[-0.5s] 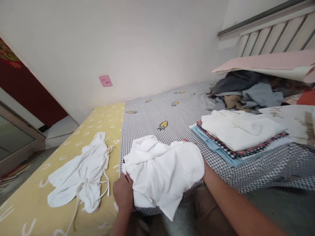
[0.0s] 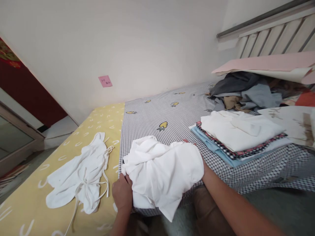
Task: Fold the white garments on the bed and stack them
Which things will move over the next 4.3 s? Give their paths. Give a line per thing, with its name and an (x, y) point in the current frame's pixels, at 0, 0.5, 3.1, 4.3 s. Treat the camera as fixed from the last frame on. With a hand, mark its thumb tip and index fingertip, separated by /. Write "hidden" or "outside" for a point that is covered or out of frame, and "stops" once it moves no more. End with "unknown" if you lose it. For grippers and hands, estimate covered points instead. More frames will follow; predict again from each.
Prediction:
white short-sleeved shirt: (162, 172) (162, 172) (162, 209) (151, 183)
left hand: (125, 176)/(125, 181) (126, 176)/(125, 180) (60, 165)/(72, 154) (129, 234)/(131, 221)

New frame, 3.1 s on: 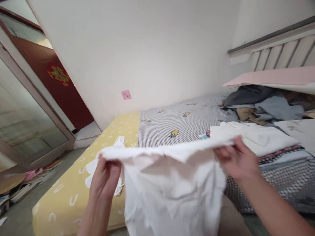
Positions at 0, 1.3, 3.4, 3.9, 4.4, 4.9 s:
white short-sleeved shirt: (172, 187) (164, 178) (149, 112) (165, 157) (166, 158) hidden
left hand: (108, 150)/(112, 145) (146, 211)/(146, 205) (104, 112)/(98, 107) (140, 178)/(138, 172) (137, 187)/(135, 182) (151, 165)/(152, 156)
right hand: (233, 135)/(222, 136) (194, 179)/(198, 181) (187, 93)/(185, 91) (188, 155)/(188, 155) (198, 159)/(196, 165) unknown

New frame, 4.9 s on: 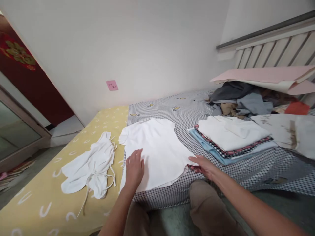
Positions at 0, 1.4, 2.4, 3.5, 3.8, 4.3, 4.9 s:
left hand: (139, 163)/(140, 154) (142, 166)/(139, 159) (157, 196)/(162, 194) (163, 188)/(166, 181) (161, 185)/(166, 186) (164, 192)/(166, 195) (147, 162)/(146, 155)

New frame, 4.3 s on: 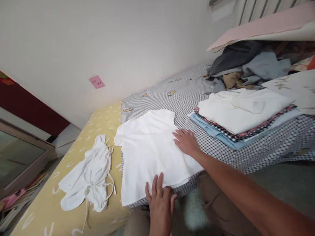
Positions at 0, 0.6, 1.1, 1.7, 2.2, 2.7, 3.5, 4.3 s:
left hand: (169, 193)/(172, 194) (146, 162)/(145, 154) (146, 162)/(144, 155) (143, 163)/(141, 159) (143, 163)/(140, 159) (144, 165)/(140, 160) (150, 184)/(145, 171) (133, 198)/(133, 185)
right hand: (175, 139)/(172, 133) (175, 139)/(173, 134) (176, 138)/(173, 135) (161, 162)/(154, 156) (166, 172)/(156, 169) (176, 187)/(157, 183) (181, 180)/(165, 174) (174, 186)/(162, 175)

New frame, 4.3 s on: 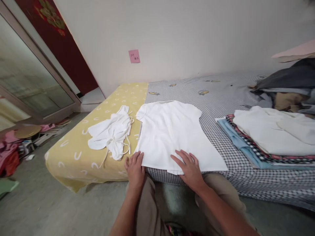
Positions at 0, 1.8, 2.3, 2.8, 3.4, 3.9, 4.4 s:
white short-sleeved shirt: (175, 136) (175, 136) (175, 136) (175, 136) (175, 136) (177, 129) (173, 131)
right hand: (178, 169)/(171, 156) (212, 151)/(204, 143) (181, 141)/(178, 134) (181, 140)/(178, 133) (181, 140)/(178, 132) (206, 116)/(202, 118) (199, 111)/(198, 112)

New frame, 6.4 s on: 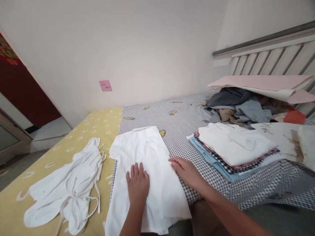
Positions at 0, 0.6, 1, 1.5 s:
white short-sleeved shirt: (146, 176) (145, 174) (145, 174) (142, 169)
left hand: (143, 172)/(141, 164) (142, 173)/(141, 164) (143, 174)/(141, 165) (111, 153)/(109, 153)
right hand: (173, 162)/(166, 163) (155, 165)/(154, 156) (155, 168)/(153, 160) (156, 168)/(152, 160)

